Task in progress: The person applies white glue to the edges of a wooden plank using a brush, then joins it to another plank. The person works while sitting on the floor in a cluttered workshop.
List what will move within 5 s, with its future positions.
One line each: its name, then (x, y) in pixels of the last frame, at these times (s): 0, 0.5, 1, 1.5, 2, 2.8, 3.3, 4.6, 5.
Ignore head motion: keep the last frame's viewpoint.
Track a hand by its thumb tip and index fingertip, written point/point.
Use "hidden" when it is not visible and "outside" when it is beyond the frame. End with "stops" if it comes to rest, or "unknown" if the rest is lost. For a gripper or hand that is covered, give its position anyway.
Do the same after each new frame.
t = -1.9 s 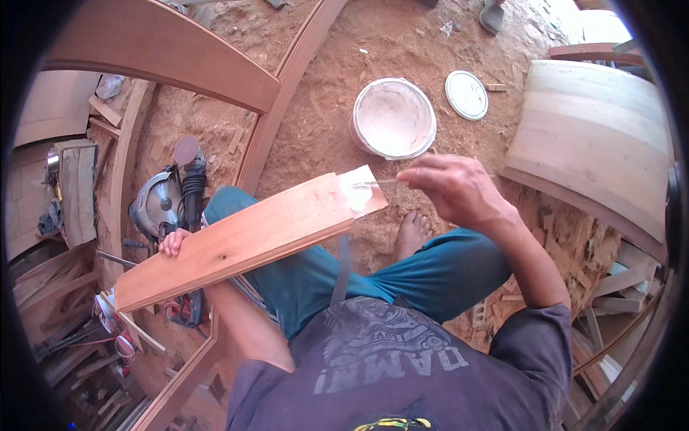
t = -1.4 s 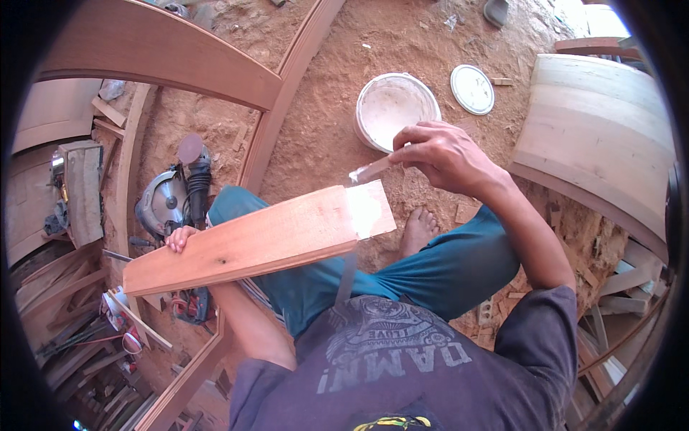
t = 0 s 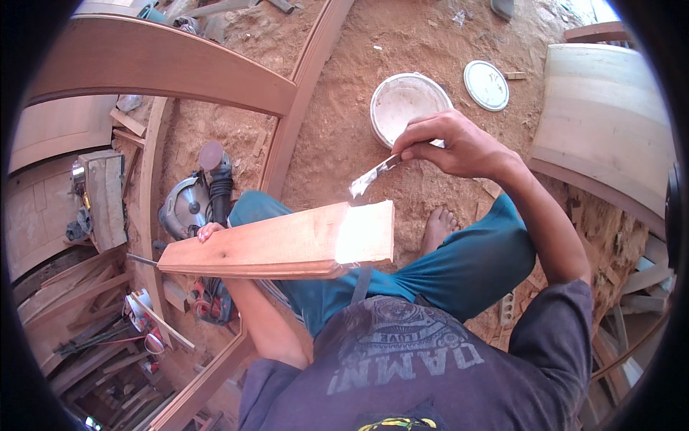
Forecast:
wooden plank with tenons: (274, 245) (277, 250) (284, 240) (288, 253) (290, 256) (289, 235) (286, 242) (281, 233) (279, 223)
flat glue spreader: (390, 164) (388, 152) (419, 223) (403, 176) (401, 150) (447, 212) (414, 162) (420, 218) (422, 167)
right hand: (408, 156)/(398, 151) (405, 146)/(397, 140) (453, 221)/(436, 211) (422, 170)/(407, 159) (420, 147)/(408, 138) (470, 220)/(456, 212) (442, 166)/(427, 156) (460, 219)/(442, 208) (449, 172)/(440, 161)

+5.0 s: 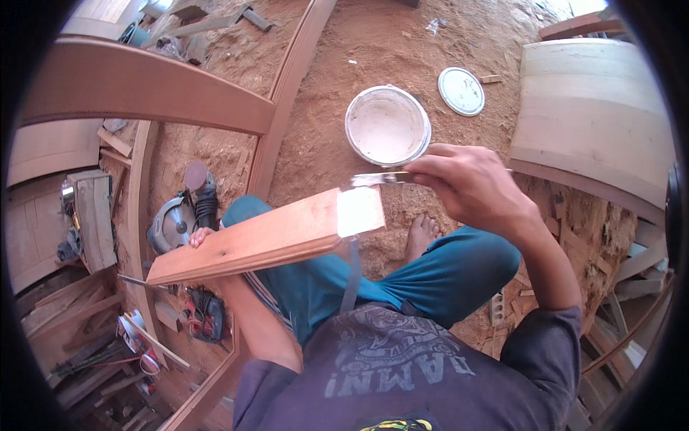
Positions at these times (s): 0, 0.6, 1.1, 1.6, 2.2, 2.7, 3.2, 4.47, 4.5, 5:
wooden plank with tenons: (267, 237) (268, 236) (257, 214) (259, 208) (244, 218) (188, 229) (53, 290) (271, 226) (271, 225) (256, 231)
flat glue spreader: (398, 177) (403, 196) (438, 134) (400, 137) (427, 125) (469, 108) (492, 102) (390, 131) (407, 126) (374, 128)
left hand: (188, 244)/(191, 245) (192, 240)/(194, 241) (175, 266)/(183, 243) (181, 257)/(189, 243) (190, 248)/(202, 228) (74, 338)/(71, 308) unknown
right hand: (425, 180)/(416, 170) (425, 195)/(417, 186) (451, 145)/(443, 137) (421, 147)/(410, 134) (448, 138)/(436, 127) (477, 118)/(467, 105) (497, 114)/(488, 98) (419, 133)/(409, 124) (431, 132)/(422, 123) (392, 128)/(390, 129)

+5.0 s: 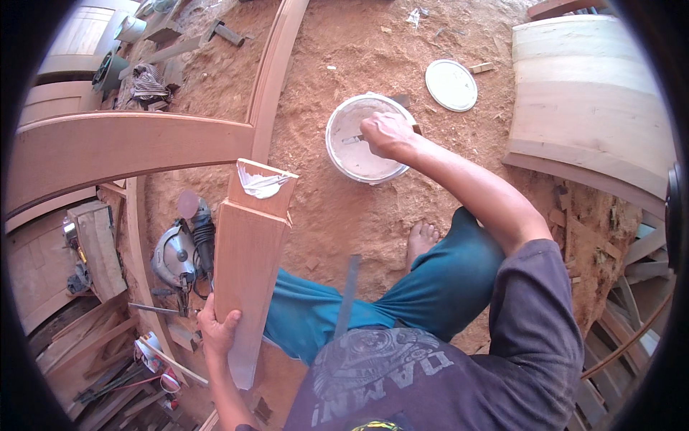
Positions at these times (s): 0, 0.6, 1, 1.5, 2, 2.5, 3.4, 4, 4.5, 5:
wooden plank with tenons: (248, 264) (250, 263) (259, 247) (262, 249) (262, 244) (262, 243) (260, 245) (262, 242) (256, 240) (244, 238)
flat glue spreader: (356, 138) (360, 145) (374, 131) (335, 150) (303, 156) (304, 150) (315, 151) (317, 143) (363, 188) (413, 112)
left hand: (239, 312)/(228, 294) (240, 310)/(230, 290) (245, 283)/(233, 273) (249, 282)/(236, 270) (250, 282)/(238, 268) (250, 281)/(239, 267) (246, 282)/(237, 266) (254, 272)/(240, 258) (248, 261)/(238, 252) (274, 263)/(223, 241)
right hand: (375, 135)/(374, 137) (374, 141)/(375, 138) (403, 142)/(391, 131) (367, 163)/(348, 152) (342, 170)/(325, 159) (343, 142)/(319, 142) (352, 152)/(332, 146) (351, 139)/(327, 142) (391, 175)/(374, 172) (429, 128)/(420, 116)

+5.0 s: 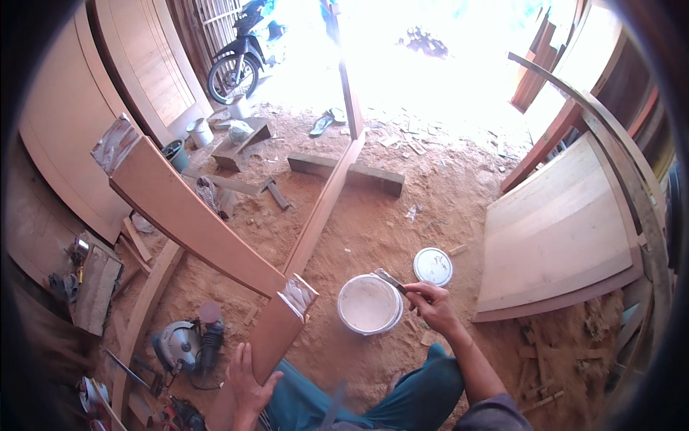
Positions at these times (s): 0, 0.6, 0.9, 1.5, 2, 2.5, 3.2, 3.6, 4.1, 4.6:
wooden plank with tenons: (263, 350) (272, 338) (271, 331) (271, 342) (273, 350) (276, 350) (254, 354) (251, 356) (260, 356) (281, 348)
flat glue spreader: (398, 286) (413, 287) (404, 287) (384, 284) (346, 301) (337, 276) (357, 302) (350, 313) (356, 311) (400, 302)
left hand: (280, 376)/(246, 346) (265, 358)/(255, 343) (262, 350)/(241, 344) (264, 352)/(247, 347) (266, 355)/(247, 352) (266, 360)/(244, 356) (245, 372)/(229, 366) (244, 374)/(228, 367) (249, 374)/(232, 367) (269, 363)/(247, 360)
right hand: (407, 295)/(403, 288) (419, 296)/(415, 288) (413, 295)/(408, 289) (401, 292)/(393, 283) (364, 308)/(355, 300) (361, 287)/(351, 280) (370, 303)/(368, 304) (366, 313)/(364, 314) (369, 309)/(367, 310) (413, 307)/(406, 305)

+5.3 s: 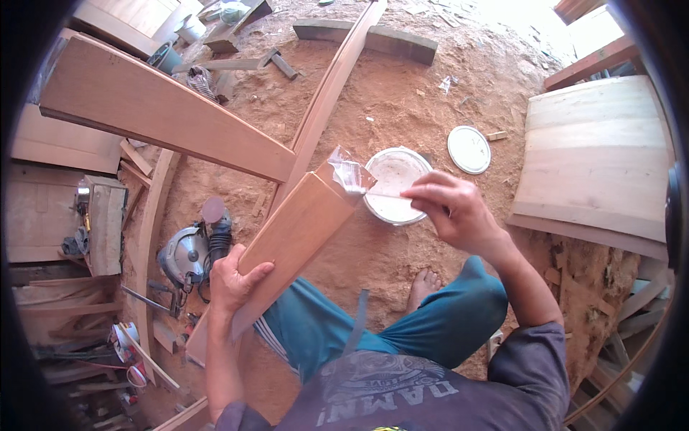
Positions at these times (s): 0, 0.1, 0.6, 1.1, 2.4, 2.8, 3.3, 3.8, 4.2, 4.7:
wooden plank with tenons: (285, 244) (281, 242) (284, 239) (284, 243) (284, 244) (279, 240) (282, 259) (323, 284) (319, 283) (314, 275)
flat glue spreader: (390, 195) (377, 173) (349, 181) (353, 143) (344, 152) (368, 163) (453, 160) (409, 215) (436, 234) (435, 236)
left hand: (273, 265)/(251, 258) (271, 265)/(250, 260) (270, 261)/(253, 255) (271, 265)/(253, 256) (270, 268)/(253, 258) (272, 257)/(254, 251) (280, 291)/(251, 281) (305, 312)/(299, 271) (302, 311)/(301, 268) (299, 308)/(299, 262)
right hand: (416, 204)/(403, 188) (404, 190)/(391, 176) (381, 195)/(367, 184) (387, 145)/(370, 144) (385, 158)/(365, 152) (408, 171)/(387, 165) (478, 182)/(471, 168) (440, 209)/(427, 206) (461, 230)/(451, 227) (468, 228)/(455, 226)

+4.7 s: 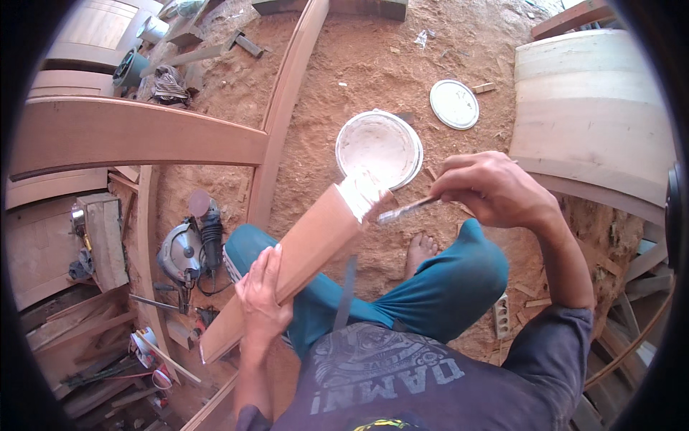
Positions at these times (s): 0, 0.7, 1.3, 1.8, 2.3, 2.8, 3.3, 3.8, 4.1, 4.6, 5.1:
wooden plank with tenons: (298, 256) (274, 231) (277, 230) (246, 231) (237, 235) (242, 233) (98, 357) (149, 316) (211, 273) (222, 279) (229, 272)
flat glue spreader: (416, 206) (348, 177) (355, 178) (367, 168) (304, 179) (317, 177) (353, 122) (345, 130) (337, 230) (320, 251) (341, 252)
left hand: (289, 291)/(280, 247) (273, 281)/(261, 241) (276, 279)/(261, 244) (209, 236)/(234, 232) (202, 241)/(234, 233) (208, 237)/(240, 235) (72, 347)/(85, 333) (93, 389)/(98, 378) (138, 324)/(144, 317) (152, 326)/(160, 315) (158, 320)/(166, 310)
right hand: (452, 195)/(437, 193) (392, 192)/(375, 175) (390, 201)/(379, 187) (389, 187)/(380, 165) (323, 195)/(311, 174) (340, 189)/(326, 169) (381, 153)/(368, 133) (375, 173)/(364, 142) (351, 263)/(351, 244) (328, 273)/(330, 259) (352, 268)/(346, 257)

